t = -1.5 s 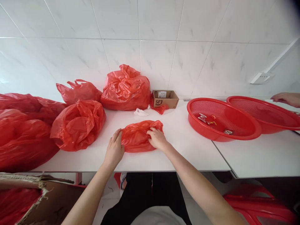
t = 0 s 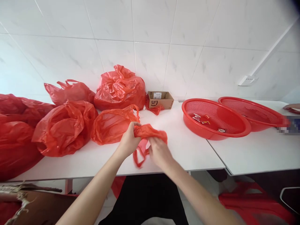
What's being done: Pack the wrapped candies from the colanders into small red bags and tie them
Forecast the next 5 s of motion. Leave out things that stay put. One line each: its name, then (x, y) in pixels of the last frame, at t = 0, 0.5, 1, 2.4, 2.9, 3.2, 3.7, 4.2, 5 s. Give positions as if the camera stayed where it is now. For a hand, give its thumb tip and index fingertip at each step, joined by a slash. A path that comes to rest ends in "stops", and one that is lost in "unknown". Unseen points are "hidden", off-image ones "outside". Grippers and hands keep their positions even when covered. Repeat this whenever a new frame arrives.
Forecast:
small red plastic bag: (148, 137) (149, 142) (155, 141) (168, 147) (167, 146) (165, 146) (163, 142) stops
small red and gold candy: (205, 122) (205, 122) (205, 122) (198, 128) (179, 127) (162, 143) stops
dark red candy packet with white print: hidden hidden hidden (182, 126) (182, 126) (182, 126) (176, 118) (156, 139) (156, 139)
dark candy packet with white label: (222, 131) (222, 131) (222, 131) (222, 131) (222, 131) (222, 131) (222, 131) (202, 138) (152, 139)
left hand: (136, 140)/(139, 127) (133, 140)/(134, 133) (129, 141)/(132, 134) (150, 138)/(153, 133) (148, 137)/(150, 130) (148, 136)/(148, 128) (147, 133)/(148, 125) stops
right hand: (153, 146)/(148, 140) (162, 144)/(156, 143) (181, 136)/(172, 134) (194, 124)/(192, 120) (176, 122)/(173, 121) (182, 124)/(179, 118) (172, 118)/(171, 114) (203, 139)/(200, 137) (183, 117)/(178, 113)

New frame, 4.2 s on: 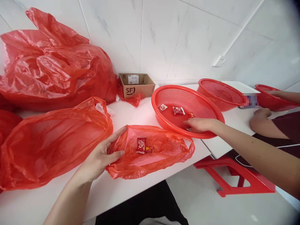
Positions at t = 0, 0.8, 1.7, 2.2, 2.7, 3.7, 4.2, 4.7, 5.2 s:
small red plastic bag: (150, 152) (151, 151) (150, 151) (150, 150) (150, 151) (150, 157) (148, 164) hidden (129, 185)
dark candy packet with white label: (189, 128) (134, 150) (134, 150) (134, 150) (134, 150) (134, 150) hidden hidden hidden
red candy packet with white edge: (179, 111) (179, 111) (179, 111) (180, 112) (179, 112) (127, 156) (127, 156) hidden hidden
left hand: (126, 149)/(125, 128) (126, 148)/(124, 128) (125, 148)/(122, 127) (125, 147)/(123, 126) (124, 148)/(122, 126) (116, 157)/(117, 136) unknown
right hand: (191, 130)/(188, 128) (169, 108)/(162, 102) (175, 107)/(172, 102) (184, 117)/(185, 116) (178, 112)/(173, 105) (182, 150)/(178, 142) (218, 129)/(217, 124) unknown

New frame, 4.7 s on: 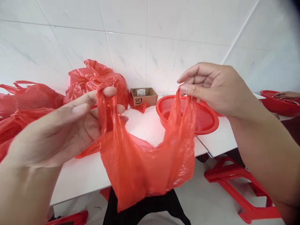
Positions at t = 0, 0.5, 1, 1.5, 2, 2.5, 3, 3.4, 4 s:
small red plastic bag: (148, 164) (135, 130) (137, 141) (140, 144) (145, 137) (142, 156) (143, 146) (141, 145) (139, 147)
left hand: (101, 99)/(115, 88) (136, 100)/(137, 110) (143, 121)/(143, 128) (129, 126)/(139, 125) (126, 146)/(133, 146) (144, 131)/(144, 135) (137, 128)/(140, 126) (141, 137)/(139, 136) (138, 137)/(133, 135)
right hand: (185, 84)/(183, 80) (132, 99)/(122, 92) (150, 119)/(145, 111) (140, 122)/(133, 123) (155, 107)/(158, 113) (130, 117)/(132, 121) (144, 123)/(144, 121) (144, 137)/(145, 140) (141, 139)/(142, 137)

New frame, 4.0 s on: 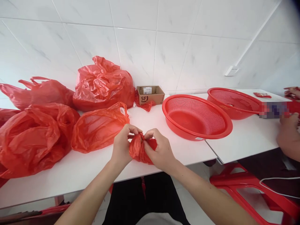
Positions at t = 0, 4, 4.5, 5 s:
red plastic colander: (235, 103) (250, 103) (202, 90) (160, 129)
left hand: (142, 138)/(137, 135) (167, 136)/(167, 135) (139, 117)/(138, 115) (102, 119)/(107, 120)
right hand: (145, 141)/(146, 138) (232, 111)/(233, 110) (219, 117)/(209, 115) (187, 158)/(174, 156)

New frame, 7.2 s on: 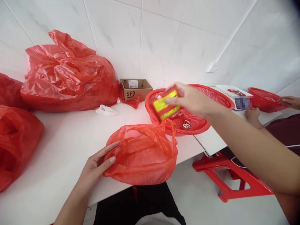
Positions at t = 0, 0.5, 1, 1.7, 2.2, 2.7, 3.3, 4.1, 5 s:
small red plastic bag: (142, 154) (139, 158) (136, 159) (132, 157) (133, 158) (133, 157) (131, 157) (127, 161) (127, 161)
yellow and red snack packet: (167, 104) (142, 152) stops
shiny red candy packet: (176, 115) (173, 115) (171, 115) (123, 154) stops
candy packet with white flower label: (187, 126) (187, 126) (187, 126) (187, 126) (179, 116) (120, 165) stops
round red and white candy: hidden hidden hidden hidden (182, 125) (182, 125) (178, 123) (129, 173) (129, 173)
small red wrapped candy: hidden hidden hidden hidden hidden (178, 116) (178, 116) (179, 116) (116, 171)
left hand: (117, 155)/(118, 143) (117, 162)/(117, 147) (110, 161)/(108, 139) (109, 160)/(103, 139) (110, 159)/(105, 139) (109, 159)/(100, 136) (110, 159)/(101, 136) (110, 160)/(101, 136) (108, 159)/(99, 136)
right hand: (164, 101)/(164, 97) (144, 126)/(139, 120) (174, 120)/(170, 116) (154, 107)/(150, 104) (177, 120)/(177, 117) (134, 127)/(130, 127) (177, 125)/(176, 122) (178, 118)/(174, 111) (167, 138)/(164, 127)

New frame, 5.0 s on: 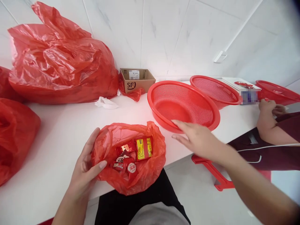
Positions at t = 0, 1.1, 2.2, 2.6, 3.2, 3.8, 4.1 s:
small red plastic bag: (130, 156) (131, 156) (100, 167) (100, 174) (111, 184) (110, 176) (108, 182)
right hand: (172, 133)/(168, 120) (163, 118)/(163, 116) (197, 100)/(181, 103) (193, 72)/(180, 69) (101, 110)/(70, 81) (117, 116)/(118, 102) (111, 131)/(110, 119)

